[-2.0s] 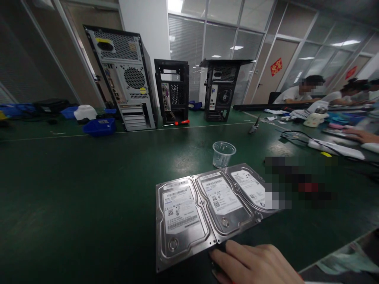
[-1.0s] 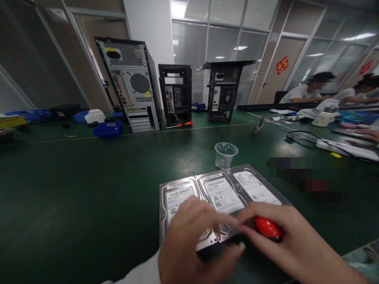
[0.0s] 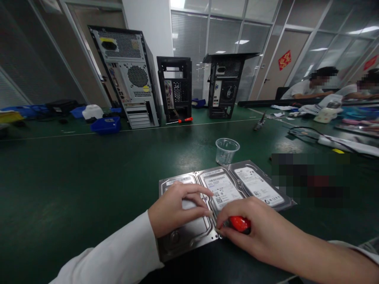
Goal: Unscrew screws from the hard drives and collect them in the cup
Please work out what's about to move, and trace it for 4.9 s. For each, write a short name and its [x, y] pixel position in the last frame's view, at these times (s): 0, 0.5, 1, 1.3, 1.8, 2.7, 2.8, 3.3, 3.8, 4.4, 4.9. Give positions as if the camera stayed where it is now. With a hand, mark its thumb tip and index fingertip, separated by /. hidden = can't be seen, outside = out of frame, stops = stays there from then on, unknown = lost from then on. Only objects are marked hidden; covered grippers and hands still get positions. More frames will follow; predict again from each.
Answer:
red and black screwdriver: [240, 225] [247, 240] [242, 255] [251, 239] [252, 236] [254, 231] [246, 228] [247, 237] [250, 245] [245, 248] [256, 216]
left hand: [214, 212]/[214, 198] [211, 211]/[215, 202] [210, 212]/[217, 205] [208, 212]/[216, 207] [208, 216]/[217, 214] [222, 248]/[228, 208] [224, 248]/[227, 206] [215, 211]/[218, 209] [214, 214]/[219, 212] [214, 218]/[220, 214] [234, 225]/[232, 219]
right hand: [226, 231]/[218, 235] [230, 236]/[220, 238] [230, 241]/[222, 240] [234, 232]/[223, 226] [233, 240]/[223, 235] [225, 229]/[220, 237] [223, 230]/[219, 239] [223, 232]/[215, 242] [229, 233]/[218, 242] [228, 234]/[212, 231] [226, 216]/[219, 218]

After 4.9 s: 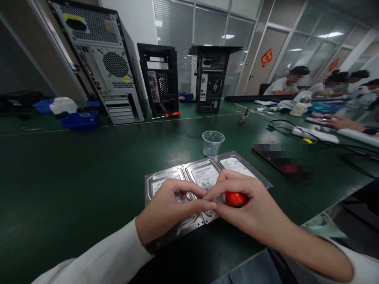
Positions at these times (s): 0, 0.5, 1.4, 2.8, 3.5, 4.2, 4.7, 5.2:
red and black screwdriver: [237, 199] [240, 194] [320, 148] [259, 164] hidden hidden hidden [295, 169]
left hand: [217, 210]/[215, 205] [213, 208]/[210, 205] [201, 216]/[213, 220] [203, 221]/[205, 218] [207, 208]/[208, 218] [204, 214]/[205, 217] [204, 220]/[209, 218] [201, 221]/[207, 215]

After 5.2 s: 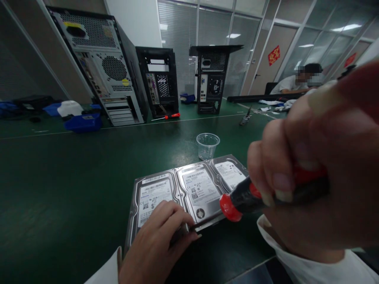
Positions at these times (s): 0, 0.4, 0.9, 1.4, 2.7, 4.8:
red and black screwdriver: hidden [264, 179] [246, 154] [201, 145] [255, 184] hidden
left hand: [187, 231]/[191, 226] [184, 230]/[190, 228] [185, 231]/[189, 228] [189, 234]/[192, 234] [192, 230]/[191, 231] [192, 231]/[191, 228]

